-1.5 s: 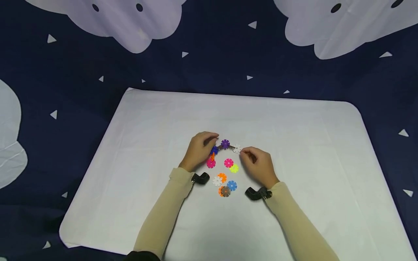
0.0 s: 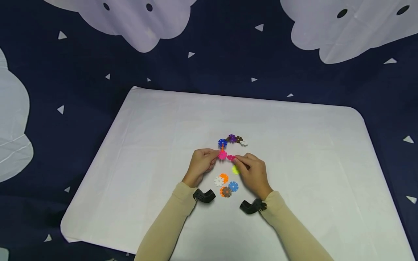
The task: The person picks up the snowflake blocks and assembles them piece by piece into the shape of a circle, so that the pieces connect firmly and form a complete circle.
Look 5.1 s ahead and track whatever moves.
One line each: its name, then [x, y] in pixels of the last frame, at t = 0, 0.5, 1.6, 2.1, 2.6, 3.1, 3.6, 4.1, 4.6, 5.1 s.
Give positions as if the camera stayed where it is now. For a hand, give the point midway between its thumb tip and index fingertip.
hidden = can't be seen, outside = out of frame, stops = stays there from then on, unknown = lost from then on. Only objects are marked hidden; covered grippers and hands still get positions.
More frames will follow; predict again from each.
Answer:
yellow snowflake block: [235, 170] [235, 170] [235, 170] [235, 170] [235, 170] [235, 170] [235, 170] [235, 170] [237, 170] [236, 157]
left hand: [221, 154] [222, 154] [222, 152] [222, 153] [223, 153] [224, 154] [228, 158] [226, 156] stops
right hand: [235, 159] [235, 160] [233, 161] [231, 162] [233, 160] [232, 160] [236, 156] [236, 161] [238, 171] [241, 158]

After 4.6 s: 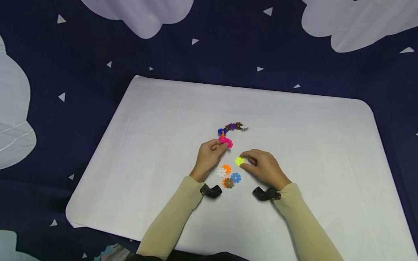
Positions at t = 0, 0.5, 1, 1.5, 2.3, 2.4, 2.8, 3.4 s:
multicolored snowflake block chain: [222, 132] [223, 133] [222, 134] [222, 134] [218, 134] [217, 134] [213, 132] [213, 132]
pink snowflake block: [229, 144] [230, 143] [231, 144] [231, 145] [231, 144] [228, 144] [216, 148] hidden
yellow snowflake block: [240, 161] [240, 148] [238, 146] [237, 148] [235, 149] [234, 148] [219, 153] [221, 153]
left hand: [229, 145] [229, 147] [230, 147] [231, 146] [230, 147] [227, 147] [209, 146] [221, 152]
right hand: [241, 162] [244, 149] [243, 147] [241, 151] [239, 151] [238, 152] [233, 166] [235, 174]

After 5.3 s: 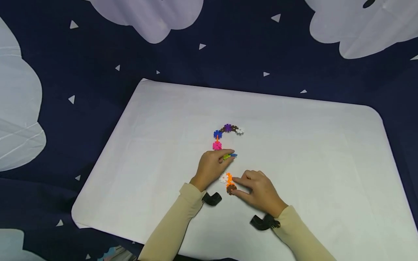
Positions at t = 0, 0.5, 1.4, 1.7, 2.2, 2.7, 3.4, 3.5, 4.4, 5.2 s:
yellow snowflake block: [227, 156] hidden hidden hidden [212, 151] [212, 151] [211, 150] [207, 148] stops
light blue snowflake block: [233, 155] [228, 159] [230, 154] [226, 155] [220, 157] hidden hidden hidden hidden hidden
brown snowflake block: [231, 188] [238, 171] [234, 157] [230, 158] [224, 160] [224, 160] [222, 156] [218, 156] hidden hidden
orange snowflake block: [230, 183] [230, 183] [230, 183] [230, 183] [235, 180] [226, 159] [228, 158] [223, 157] [219, 160] [221, 157]
orange snowflake block: [229, 177] [229, 177] [229, 177] [229, 177] [229, 177] [229, 177] [229, 177] [229, 177] [235, 160] [229, 154]
left hand: [234, 155] [228, 158] [230, 153] [225, 154] [227, 161] [227, 162] [225, 158] [221, 157] [222, 155] [224, 153]
right hand: [233, 187] [240, 173] [236, 157] [238, 164] [235, 177] [235, 156] [235, 154] [234, 162] [237, 162] [230, 151]

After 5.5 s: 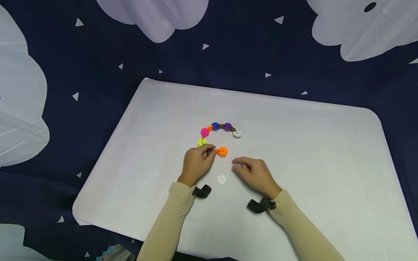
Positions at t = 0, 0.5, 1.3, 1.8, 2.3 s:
white snowflake block: [221, 179] [222, 181] [230, 148] stops
left hand: [216, 150] [224, 152] stops
right hand: [232, 164] [224, 183] [233, 147] [231, 148] [230, 146]

